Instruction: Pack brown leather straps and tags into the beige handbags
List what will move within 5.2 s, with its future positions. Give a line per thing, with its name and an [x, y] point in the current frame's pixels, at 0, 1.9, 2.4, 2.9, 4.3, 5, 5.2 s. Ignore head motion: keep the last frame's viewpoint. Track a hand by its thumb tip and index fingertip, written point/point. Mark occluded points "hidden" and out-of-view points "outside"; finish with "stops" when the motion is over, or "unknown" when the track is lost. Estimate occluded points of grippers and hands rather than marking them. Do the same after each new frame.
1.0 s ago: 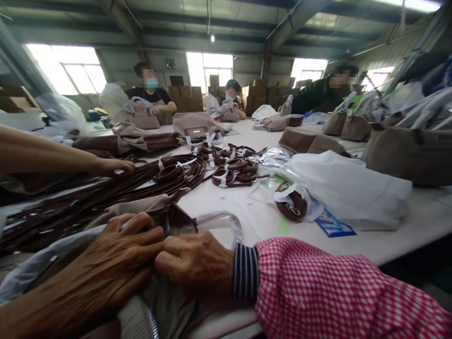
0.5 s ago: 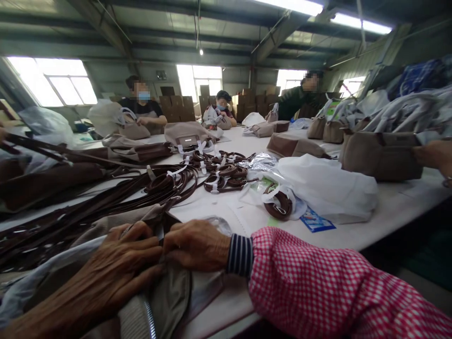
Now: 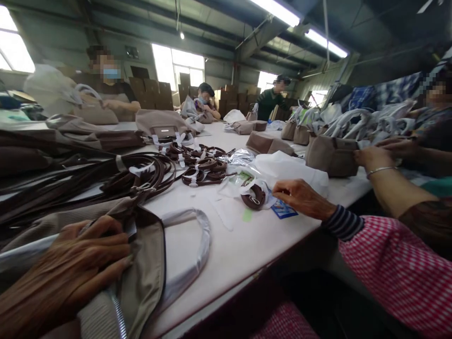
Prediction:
beige handbag with wrapped handles: [99, 278] [98, 278] [93, 284] [88, 291] [85, 286] [84, 310] [90, 317]
coiled brown leather strap: [254, 195] [254, 195] [254, 195] [254, 195] [208, 242] [206, 251] [204, 263]
right hand: [275, 193]/[275, 199] [249, 192]/[251, 196] [274, 225]/[282, 231] [249, 197]/[253, 201] [217, 220]/[224, 221] [196, 213]/[191, 218] [176, 230]/[168, 243]

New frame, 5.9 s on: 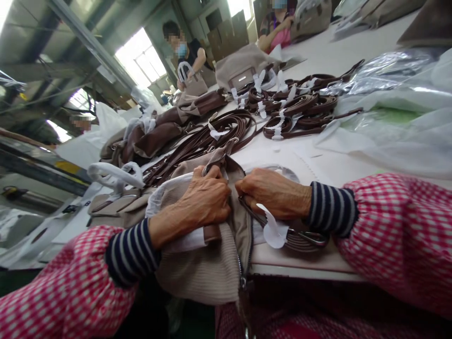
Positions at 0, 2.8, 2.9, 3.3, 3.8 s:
beige handbag with wrapped handles: [205, 240] [192, 243] [193, 247] stops
coiled brown leather strap: [297, 231] [282, 232] [282, 232] [283, 240] [283, 241]
left hand: [224, 205]/[219, 207] [209, 207]/[210, 208] [206, 204]/[210, 202] [201, 201]/[206, 198] [201, 198]/[204, 197]
right hand: [251, 198]/[249, 202] [229, 207]/[222, 211] [227, 205]/[224, 212] [222, 209]/[218, 210] [218, 212]/[218, 206]

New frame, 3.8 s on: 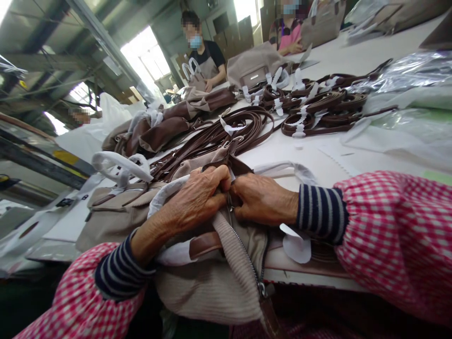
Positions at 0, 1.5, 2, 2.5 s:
beige handbag with wrapped handles: [212, 250] hidden hidden [206, 237]
coiled brown leather strap: [312, 245] [299, 232] [303, 233] [303, 233]
small green tag: hidden hidden [432, 183] [366, 158]
right hand: [238, 210]/[236, 204] [238, 199]/[240, 200] outside/[429, 189] [398, 102]/[415, 151]

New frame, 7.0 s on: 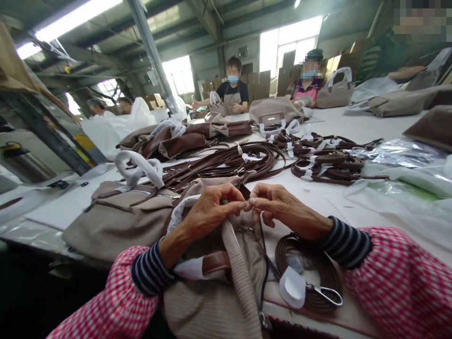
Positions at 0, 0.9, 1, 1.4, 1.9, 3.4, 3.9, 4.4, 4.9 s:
coiled brown leather strap: [308, 272] [308, 272] [308, 272] [308, 272] [308, 272] [308, 272] [308, 272] [308, 272] [307, 281]
left hand: [247, 204]/[244, 206] [243, 203]/[241, 210] [242, 203]/[241, 209] [242, 204]/[241, 212] [242, 206]/[242, 213] [243, 207]/[240, 218] [245, 206]/[243, 214] [249, 208]/[244, 215] [219, 231]/[252, 237]
right hand: [247, 204]/[252, 209] [266, 227]/[265, 226] [264, 226]/[264, 226] [250, 211]/[248, 214] [246, 209]/[251, 211] [245, 207]/[248, 212] [245, 207]/[251, 211] [243, 209]/[251, 210] outside/[307, 302]

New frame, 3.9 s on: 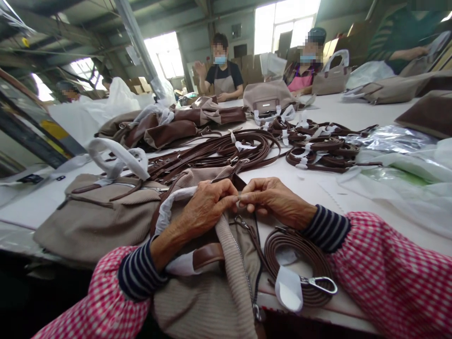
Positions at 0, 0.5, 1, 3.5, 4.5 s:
beige handbag with wrapped handles: [208, 259] [209, 256] [213, 260] [197, 239] [211, 238]
left hand: [238, 197]/[236, 205] [242, 198]/[237, 207] [209, 225]/[245, 230] [229, 221]/[208, 234] [237, 207]/[241, 213]
right hand: [237, 198]/[244, 202] [235, 200]/[245, 201] [324, 334]/[302, 293] [216, 211]/[218, 208] [229, 199]/[230, 182]

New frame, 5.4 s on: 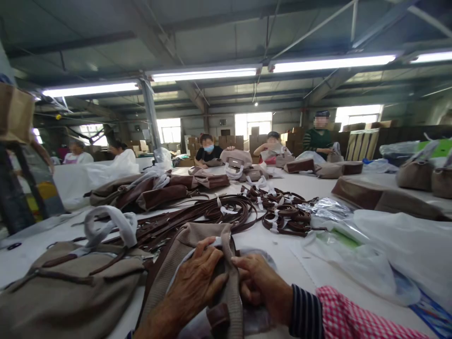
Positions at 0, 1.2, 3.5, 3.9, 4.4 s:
beige handbag with wrapped handles: [198, 282] hidden [268, 183] stops
beige handbag with wrapped handles: [71, 292] [61, 297] [197, 226] [229, 304] [231, 316]
left hand: [220, 272]/[223, 265] [104, 286]/[105, 269] [108, 229]/[158, 232] [198, 247]/[180, 218] [205, 289]/[215, 286]

